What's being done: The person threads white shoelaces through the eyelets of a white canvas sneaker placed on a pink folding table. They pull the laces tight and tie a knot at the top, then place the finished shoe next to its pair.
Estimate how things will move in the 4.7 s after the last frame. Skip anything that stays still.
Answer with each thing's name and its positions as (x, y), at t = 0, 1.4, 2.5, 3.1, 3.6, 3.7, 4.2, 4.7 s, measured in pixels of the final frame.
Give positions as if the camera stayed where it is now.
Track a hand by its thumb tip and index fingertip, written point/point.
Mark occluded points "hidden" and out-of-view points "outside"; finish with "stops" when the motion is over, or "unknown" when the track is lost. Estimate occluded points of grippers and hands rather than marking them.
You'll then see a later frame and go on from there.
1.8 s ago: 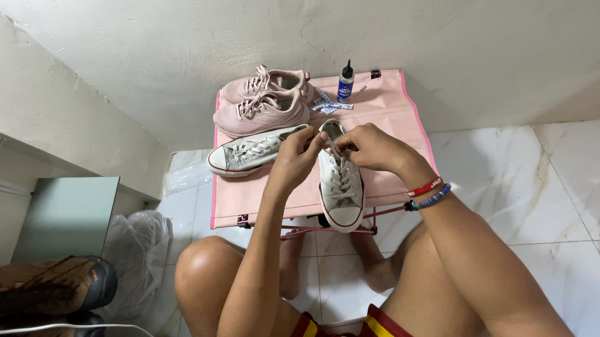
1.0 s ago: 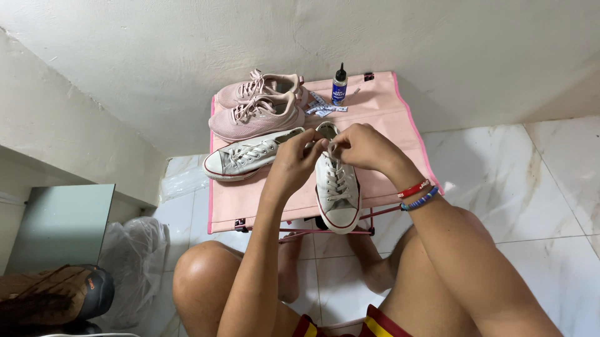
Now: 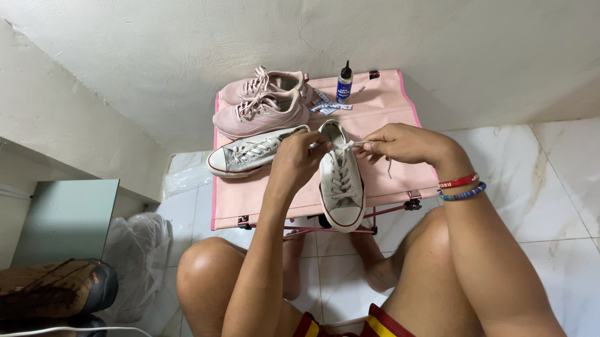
left hand: (329, 148)/(326, 148) (320, 155)/(328, 148) (316, 160)/(319, 158) (323, 158)/(331, 151) (318, 154)/(324, 150) (320, 155)/(324, 151) stops
right hand: (365, 147)/(354, 156) (361, 151)/(353, 152) (361, 160)/(361, 160) (337, 133)/(333, 141) (334, 137)/(335, 144) (337, 134)/(334, 140) (351, 156)/(344, 153) (356, 157)/(348, 153)

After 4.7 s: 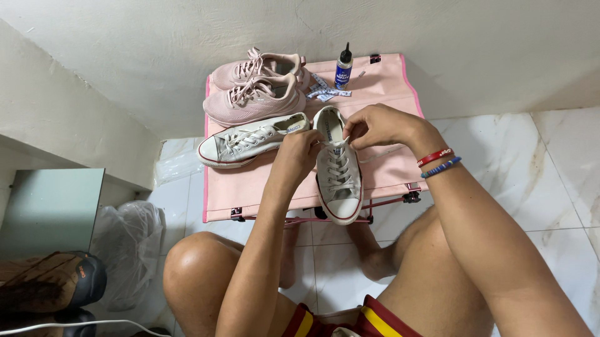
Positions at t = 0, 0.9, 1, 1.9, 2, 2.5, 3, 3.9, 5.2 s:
left hand: (321, 145)/(325, 141) (327, 160)/(324, 144) (326, 162)/(325, 143) (304, 143)/(304, 141) (309, 133)/(314, 137) (332, 132)/(335, 133) (330, 140)/(338, 125) (327, 140)/(324, 133) (331, 136)/(330, 130)
right hand: (356, 149)/(347, 144) (358, 140)/(349, 143) (361, 140)/(348, 142) (381, 130)/(383, 142) (376, 118)/(379, 134) (356, 108)/(356, 124) (349, 133)/(337, 121) (330, 148)/(330, 137) (338, 138)/(339, 136)

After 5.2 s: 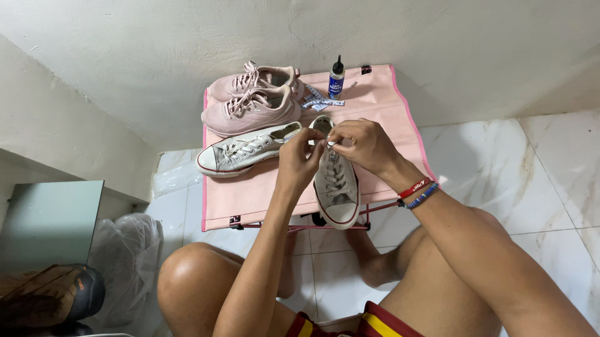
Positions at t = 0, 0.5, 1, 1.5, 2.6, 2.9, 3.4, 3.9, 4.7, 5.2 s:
white canvas sneaker: (335, 179) (333, 177) (334, 174) (334, 174) (334, 177) (336, 176) (352, 169) (379, 153) (381, 150) (393, 151)
white canvas sneaker: (247, 152) (247, 152) (247, 152) (247, 152) (254, 147) (255, 147) (275, 158) (335, 152) (339, 153) (343, 154)
left hand: (325, 143)/(323, 137) (314, 154)/(321, 142) (305, 162)/(307, 154) (298, 163)/(297, 156) (261, 169)/(245, 135) (263, 167)/(245, 140) (290, 178)/(250, 149) (353, 153)/(313, 156) (349, 154)/(320, 161) (348, 158)/(320, 155)
right hand: (331, 145)/(332, 142) (338, 158)/(339, 152) (360, 157)/(363, 155) (362, 155)/(368, 154) (318, 167)/(330, 157) (323, 160)/(337, 160) (340, 152)/(351, 152) (366, 136)/(376, 139) (362, 138)/(376, 136) (378, 140)/(382, 132)

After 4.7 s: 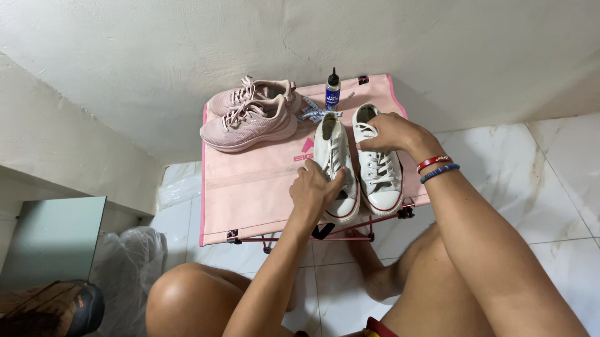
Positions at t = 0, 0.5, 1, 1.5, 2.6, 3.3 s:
white canvas sneaker: (378, 161) (391, 161) (377, 164) stops
white canvas sneaker: (335, 165) (338, 166) (339, 183) stops
pink running shoe: (249, 125) (249, 125) (249, 125) (243, 131) (292, 188) (300, 189)
pink running shoe: (250, 96) (250, 96) (250, 96) (232, 102) (251, 180) (261, 182)
left hand: (345, 166)/(316, 173) (344, 170)/(317, 167) (312, 150)/(302, 153) (234, 167)/(233, 155) (255, 165)/(256, 151) (260, 166)/(260, 144)
right hand: (358, 149)/(373, 146) (375, 150)/(380, 142) (344, 132)/(349, 122) (264, 106)/(260, 102) (290, 154)/(279, 159) (311, 149)/(296, 145)

